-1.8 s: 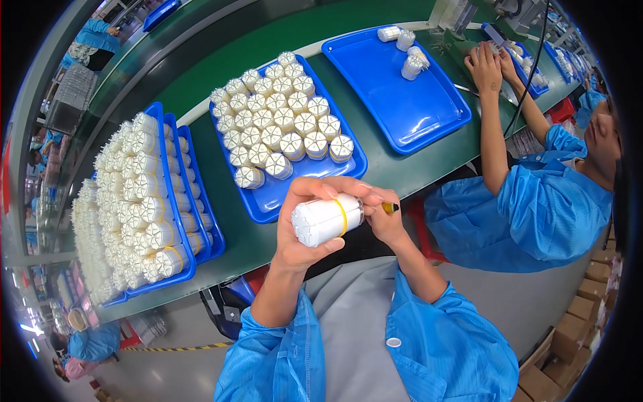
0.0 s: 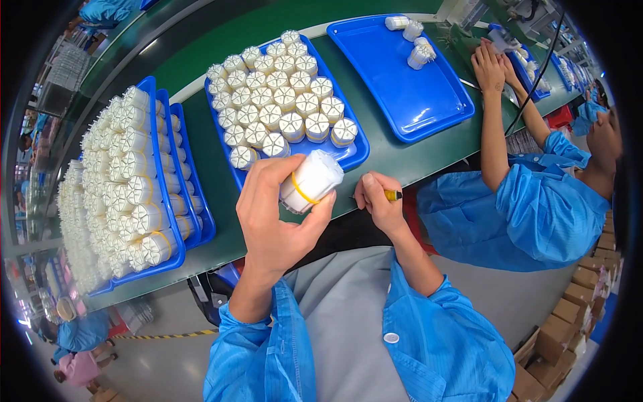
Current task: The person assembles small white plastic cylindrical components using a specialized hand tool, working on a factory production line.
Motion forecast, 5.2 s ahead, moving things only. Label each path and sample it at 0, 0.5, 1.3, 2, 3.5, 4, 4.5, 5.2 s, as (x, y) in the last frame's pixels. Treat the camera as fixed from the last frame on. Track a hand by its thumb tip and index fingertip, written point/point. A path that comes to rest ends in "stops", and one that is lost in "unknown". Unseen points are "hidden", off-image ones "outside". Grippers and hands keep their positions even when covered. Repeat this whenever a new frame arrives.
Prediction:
yellow-handled pick tool: (391, 195) (391, 195) (391, 195) (391, 194) (380, 196) (374, 196) (379, 194) (385, 194)
rubber-banded white component bundle: (310, 182) (307, 182) (309, 201) (302, 212) (268, 166) stops
rubber-banded white component bundle: (418, 57) (418, 57) (418, 57) (418, 57) (418, 57) (405, 61) (406, 89) (356, 142)
left hand: (322, 194)/(304, 159) (319, 196)/(302, 166) (285, 204)/(325, 179) (258, 208)/(330, 195) (422, 78)/(427, 43) (409, 64)/(403, 49) (413, 83)/(416, 79) (348, 157)/(363, 112)

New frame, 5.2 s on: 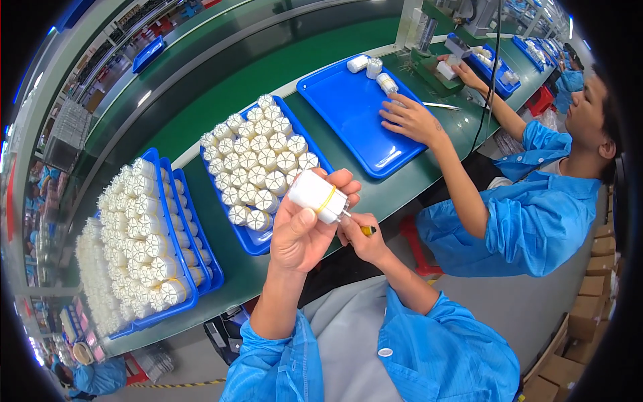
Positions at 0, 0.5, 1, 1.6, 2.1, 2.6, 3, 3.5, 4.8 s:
yellow-handled pick tool: (367, 230) (368, 230) (368, 231) (371, 229) (382, 242) (375, 233) (369, 218) (374, 229) (372, 225)
rubber-banded white component bundle: (318, 196) (318, 223) (317, 229) (304, 220) (317, 238) (316, 236) (310, 234) (297, 235) (267, 250)
left hand: (309, 211)/(322, 169) (333, 242)/(316, 211) (320, 233)/(333, 213) (306, 230)/(301, 198) (320, 243)/(315, 213) (316, 241)/(314, 213) (325, 238)/(309, 213) (310, 239)/(303, 220) (272, 254)/(264, 232)
right hand: (342, 217)/(345, 237) (343, 217)/(347, 238) (343, 218)/(348, 239) (346, 217)/(351, 239) (412, 224)/(383, 250) (385, 207)/(370, 238) (382, 186)/(369, 220) (390, 200)/(374, 231) (382, 200)/(373, 227)

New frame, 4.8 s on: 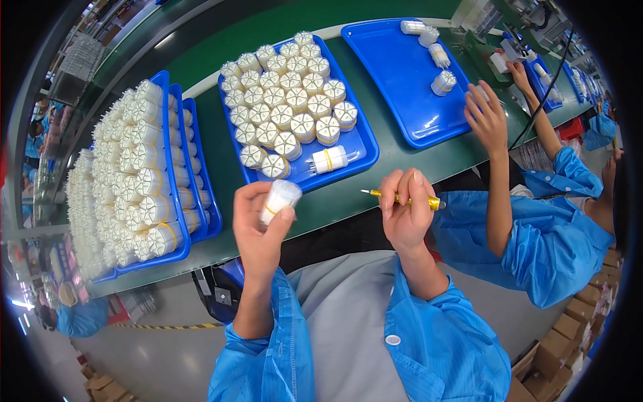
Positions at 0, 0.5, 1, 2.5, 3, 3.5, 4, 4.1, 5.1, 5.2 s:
yellow-handled pick tool: (404, 199) (392, 187) (389, 195) stops
rubber-banded white component bundle: (279, 203) (259, 183) stops
rubber-banded white component bundle: (443, 83) (443, 83) (443, 83) (348, 155) (355, 203) (356, 205) (332, 176) (329, 177) (329, 192) (331, 193)
left hand: (284, 209)/(278, 181) (271, 190)/(250, 170) (421, 128)/(426, 84) (339, 166)/(355, 126) (366, 221)/(356, 185) (355, 202)/(362, 202) (331, 186)/(330, 159) (331, 184)/(326, 156) (330, 206)/(333, 160) (328, 204)/(335, 162)
right hand: (421, 174)/(403, 200) (393, 163)/(383, 188) (371, 173)/(362, 192) stops

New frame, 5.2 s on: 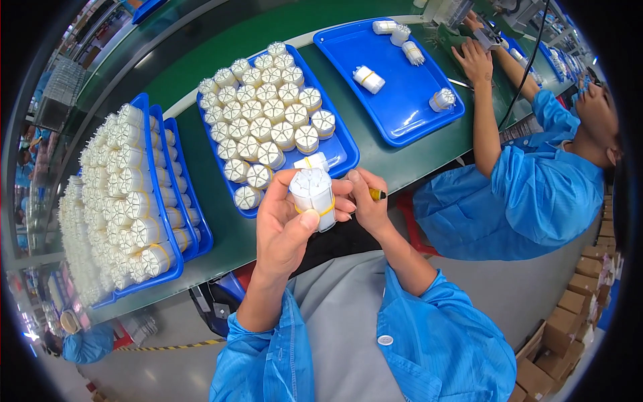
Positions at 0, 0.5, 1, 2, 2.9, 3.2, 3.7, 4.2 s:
yellow-handled pick tool: (376, 194) (376, 194) (374, 195) (371, 195) (369, 194) (377, 198) (365, 195) (352, 197)
rubber-banded white component bundle: (312, 163) (312, 163) (312, 163) (312, 163) (292, 177) hidden hidden hidden
rubber-banded white component bundle: (313, 198) (311, 205) (313, 200) (335, 141) stops
left hand: (311, 210)/(316, 167) (296, 209)/(323, 177) (302, 213)/(310, 177) (305, 180)/(298, 155) (287, 188)/(287, 162) (291, 193)/(290, 173) (333, 150)/(337, 113) (350, 90)/(365, 82)

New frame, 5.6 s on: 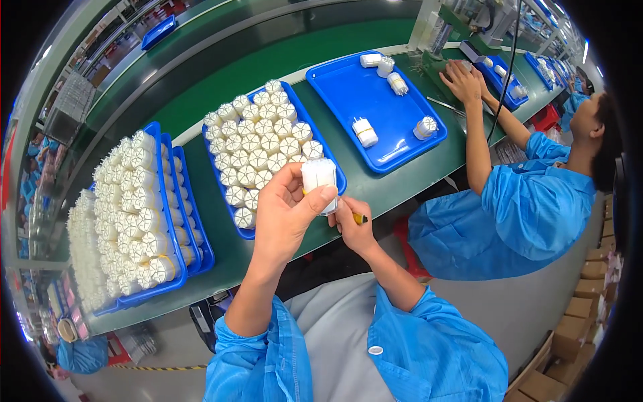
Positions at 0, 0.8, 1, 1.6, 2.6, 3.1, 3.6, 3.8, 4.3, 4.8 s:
rubber-banded white component bundle: (320, 186) (319, 222) (321, 228) (308, 223) (291, 210) (295, 214) (296, 221) (296, 222) (289, 197) (290, 185)
left hand: (330, 187)/(322, 171) (327, 255)/(319, 205) (332, 252)/(328, 223) (312, 230)/(324, 207) (307, 227)/(293, 195) (298, 222)/(304, 196) (292, 231)/(298, 198) (292, 231)/(298, 199) (294, 207)/(283, 184) (294, 196)/(288, 168)

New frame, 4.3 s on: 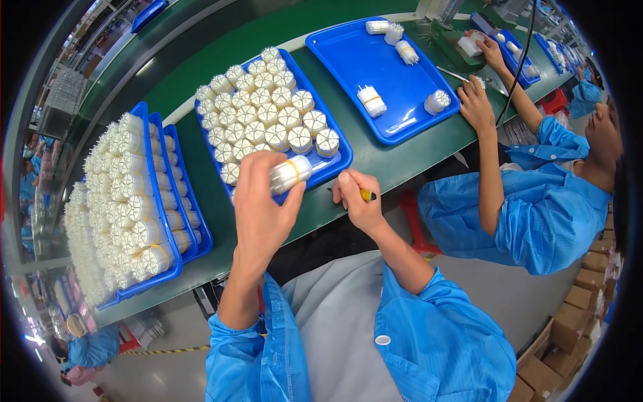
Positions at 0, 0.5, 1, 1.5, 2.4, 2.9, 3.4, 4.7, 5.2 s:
yellow-handled pick tool: (366, 195) (363, 195) (357, 196) (351, 199) (361, 197) stops
rubber-banded white component bundle: (288, 174) (292, 159) (292, 156) stops
rubber-banded white component bundle: (437, 102) (437, 102) (437, 102) (427, 96) (326, 160) (322, 180) (323, 206) (310, 185) (312, 194)
left hand: (296, 183)/(283, 158) (295, 171)/(288, 140) (349, 142)/(350, 98) (433, 106)/(426, 83) (324, 165)/(337, 130) (333, 205)/(319, 149) (334, 205)/(323, 188) (310, 194)/(304, 169) (293, 192)/(315, 174)
right hand: (342, 175)/(341, 195) (340, 176)/(341, 196) (336, 179)/(332, 193) (330, 187)/(326, 184) (337, 178)/(338, 196) stops

